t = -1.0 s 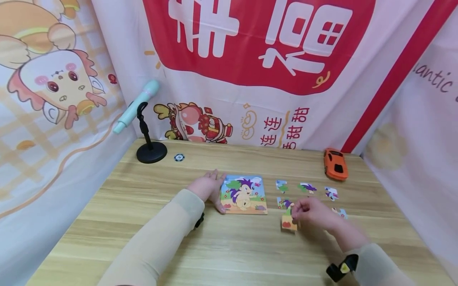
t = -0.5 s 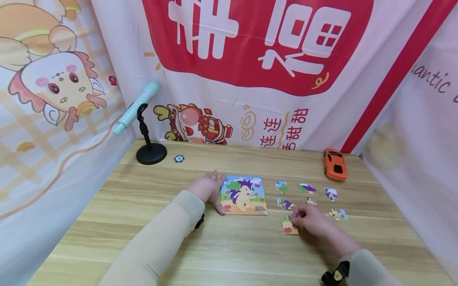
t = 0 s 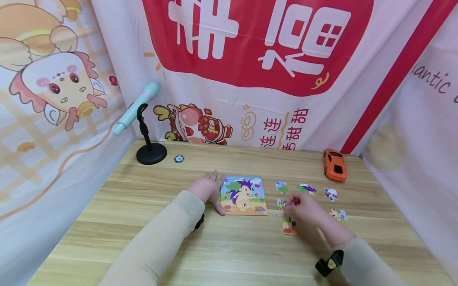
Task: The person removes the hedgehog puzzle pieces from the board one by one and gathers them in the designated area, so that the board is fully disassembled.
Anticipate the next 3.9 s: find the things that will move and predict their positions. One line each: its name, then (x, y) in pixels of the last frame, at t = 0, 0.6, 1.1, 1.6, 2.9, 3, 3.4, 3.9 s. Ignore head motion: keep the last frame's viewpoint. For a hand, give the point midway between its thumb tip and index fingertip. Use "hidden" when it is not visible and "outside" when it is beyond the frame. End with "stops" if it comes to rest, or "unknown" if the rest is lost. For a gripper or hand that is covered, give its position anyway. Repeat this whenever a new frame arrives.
tan puzzle piece with hedgehog's lower body: (243, 208) (243, 208) (240, 207) (240, 207) (246, 204) (249, 203) (293, 201) (319, 229)
right hand: (282, 206) (240, 202) (238, 207) (238, 206) (246, 197) (250, 197) (291, 193) (317, 220)

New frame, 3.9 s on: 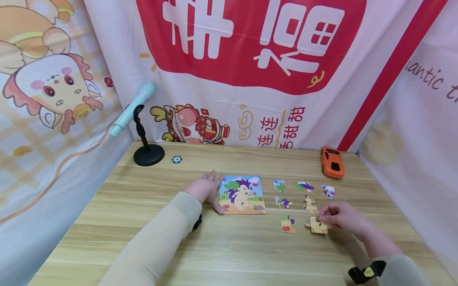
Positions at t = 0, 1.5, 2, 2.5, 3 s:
orange and green puzzle corner piece: (258, 207) (256, 206) (255, 205) (256, 201) (311, 197)
right hand: (315, 217) (244, 208) (245, 209) (252, 199) (302, 195)

